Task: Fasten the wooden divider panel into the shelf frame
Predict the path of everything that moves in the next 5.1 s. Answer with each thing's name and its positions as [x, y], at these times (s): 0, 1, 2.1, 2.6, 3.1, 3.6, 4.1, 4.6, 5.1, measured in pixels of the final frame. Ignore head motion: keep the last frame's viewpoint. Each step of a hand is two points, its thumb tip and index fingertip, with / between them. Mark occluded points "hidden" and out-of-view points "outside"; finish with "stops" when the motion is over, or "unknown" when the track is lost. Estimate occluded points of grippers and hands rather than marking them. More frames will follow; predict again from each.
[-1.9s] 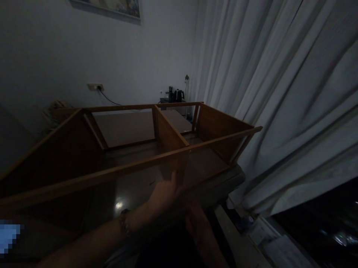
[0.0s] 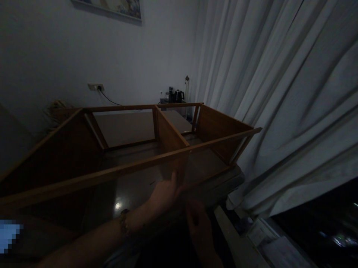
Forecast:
right hand: [189, 211]/[189, 203] [189, 210]/[188, 203] [192, 208]/[190, 201] [191, 206]/[189, 205] [189, 209]/[188, 200] [190, 208]/[189, 202] [195, 205]/[190, 203] [189, 212]/[189, 204] [197, 208]/[195, 203]

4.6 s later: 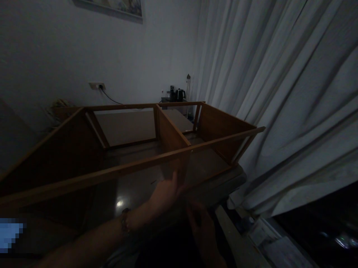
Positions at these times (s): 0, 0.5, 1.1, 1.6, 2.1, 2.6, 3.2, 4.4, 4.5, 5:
right hand: [191, 212]/[190, 203] [199, 208]/[196, 202] [186, 216]/[184, 206] [194, 206]/[192, 205] [189, 212]/[187, 206] [191, 211]/[187, 203] [194, 206]/[190, 201] [186, 216]/[182, 210] [186, 215]/[182, 209] [189, 214]/[185, 208]

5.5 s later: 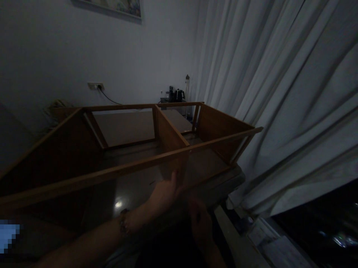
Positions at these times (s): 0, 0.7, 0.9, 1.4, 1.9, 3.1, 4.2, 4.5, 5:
right hand: [194, 208]/[190, 202] [191, 209]/[186, 208] [186, 213]/[182, 208] [187, 214]/[188, 214] [191, 211]/[189, 207] [186, 212]/[185, 210] [195, 207]/[191, 201] [190, 207]/[190, 206] [188, 207]/[190, 214]

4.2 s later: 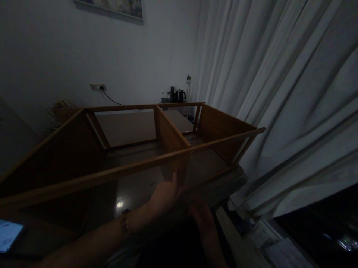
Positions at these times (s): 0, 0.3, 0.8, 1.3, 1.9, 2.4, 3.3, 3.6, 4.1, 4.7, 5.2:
right hand: [196, 208]/[192, 202] [191, 208]/[191, 207] [190, 208]/[191, 215] [192, 205]/[191, 199] [188, 212]/[186, 208] [194, 206]/[190, 203] [188, 210]/[187, 204] [189, 207]/[189, 197] [192, 203]/[189, 202] [189, 212]/[184, 203] [184, 214]/[178, 207]

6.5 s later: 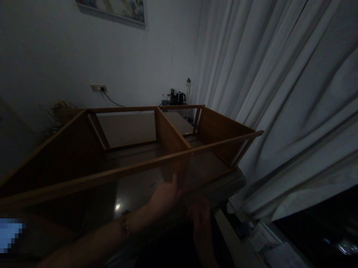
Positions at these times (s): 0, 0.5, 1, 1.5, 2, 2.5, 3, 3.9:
right hand: [197, 206]/[196, 198] [192, 209]/[190, 203] [189, 214]/[185, 206] [191, 205]/[190, 199] [184, 217]/[183, 211] [187, 212]/[184, 205] [192, 208]/[189, 201] [190, 208]/[186, 199]

